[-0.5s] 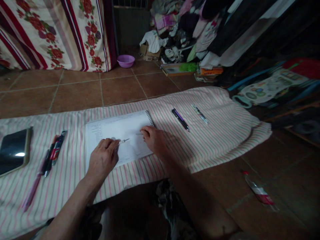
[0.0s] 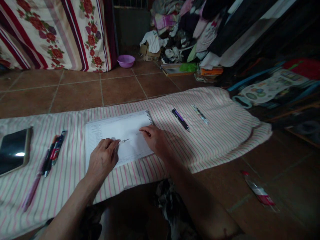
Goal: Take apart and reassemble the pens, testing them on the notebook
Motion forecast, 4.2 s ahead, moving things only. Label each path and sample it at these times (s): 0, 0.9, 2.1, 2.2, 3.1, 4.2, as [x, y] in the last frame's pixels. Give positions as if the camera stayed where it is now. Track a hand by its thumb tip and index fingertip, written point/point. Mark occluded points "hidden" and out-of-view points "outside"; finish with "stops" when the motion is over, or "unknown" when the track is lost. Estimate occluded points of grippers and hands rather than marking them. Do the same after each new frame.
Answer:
white pen barrel: [121, 141] [122, 142] [121, 136] stops
left hand: [117, 148]/[119, 141] [118, 147]/[121, 141] [130, 141]/[130, 140] [130, 141]/[130, 140] [126, 140]/[128, 140] [129, 139]/[130, 140]
right hand: [143, 132]/[139, 130] [140, 132]/[137, 131] [136, 136]/[133, 136] [136, 136]/[133, 136] [135, 134]/[133, 134] [142, 131]/[140, 130]

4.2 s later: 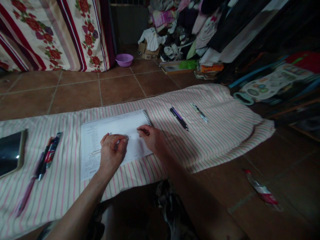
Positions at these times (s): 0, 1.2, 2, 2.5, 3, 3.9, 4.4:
white pen barrel: [118, 136] [119, 136] [115, 142] [115, 144] [113, 146] [113, 146] [110, 148]
thin pen refill: hidden hidden [124, 142] [124, 142] [123, 142] [119, 145] [118, 145]
left hand: [125, 140]/[126, 140] [125, 140]/[126, 139] [120, 140]/[120, 138] [117, 144]/[116, 142] [115, 147]/[115, 144] [112, 149]/[113, 146] [108, 151]/[110, 147]
right hand: [139, 131]/[137, 130] [130, 138]/[128, 134] [131, 137]/[131, 136] [132, 137]/[131, 135] [136, 132]/[133, 129] [124, 143]/[124, 144] [125, 144]/[125, 145]

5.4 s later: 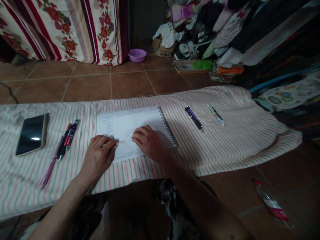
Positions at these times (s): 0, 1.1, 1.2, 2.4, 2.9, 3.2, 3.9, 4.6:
white pen barrel: [117, 142] [110, 144] [110, 144] [108, 146] [113, 147] [105, 144] [100, 143] [95, 146]
left hand: [116, 146]/[118, 142] [110, 147]/[111, 143] [109, 148]/[111, 143] [102, 151]/[107, 146] [106, 151]/[114, 148] [102, 146]/[100, 134] [99, 141]/[100, 140] [104, 147]/[103, 143]
right hand: [133, 140]/[132, 140] [134, 138]/[133, 139] [135, 138]/[134, 139] [120, 148]/[116, 144] [115, 148]/[116, 146] [119, 144]/[119, 142] [119, 144]/[118, 142] [113, 149]/[113, 144]

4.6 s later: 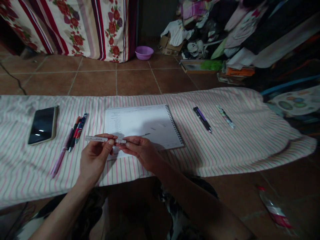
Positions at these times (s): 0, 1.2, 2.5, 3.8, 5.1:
left hand: [114, 142]/[114, 138] [110, 137]/[109, 136] [109, 135]/[108, 138] [109, 135]/[110, 136] [106, 140]/[107, 139]

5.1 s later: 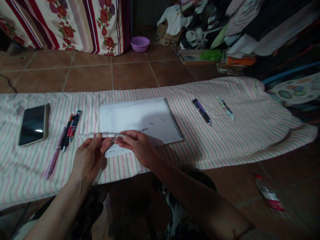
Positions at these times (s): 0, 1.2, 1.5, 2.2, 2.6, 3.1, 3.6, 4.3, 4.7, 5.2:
white pen barrel: [101, 135] [96, 135] [100, 136] [93, 132] [97, 133] [100, 133] [102, 133] [104, 133] stops
left hand: [101, 137]/[102, 137] [107, 137]/[104, 134] [110, 140]/[110, 135] [102, 133]/[98, 135] [101, 134]/[100, 136] [101, 133]/[101, 136] [102, 134]/[104, 135] [104, 134]/[106, 134] stops

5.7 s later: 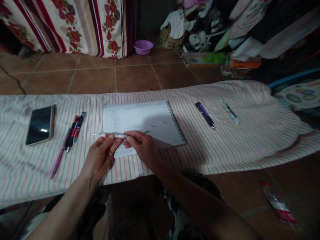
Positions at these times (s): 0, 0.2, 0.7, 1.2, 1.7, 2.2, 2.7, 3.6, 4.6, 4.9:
white pen barrel: [110, 135] [109, 135] [109, 135] [110, 136] [123, 137] [122, 142] [122, 142] [122, 142] [117, 142] [117, 142]
thin pen refill: [146, 132] [146, 132] [146, 132] [146, 132] [146, 132] [146, 132] [146, 132] hidden [133, 135] [133, 133]
left hand: [112, 137]/[112, 136] [112, 137]/[111, 136] [113, 137]/[112, 137] [116, 138]/[116, 136] [123, 147]/[122, 136] [123, 148]/[125, 140] [123, 146]/[124, 142] [122, 147]/[124, 142] [117, 147]/[117, 142] [118, 147]/[118, 142]
right hand: [126, 137]/[123, 135] [126, 137]/[123, 135] [127, 136]/[124, 133] [128, 135]/[126, 132] [128, 137]/[125, 134] [127, 141]/[122, 138] [126, 143]/[121, 140] [139, 130]/[137, 127] [137, 135]/[137, 135] [139, 135]/[133, 132]

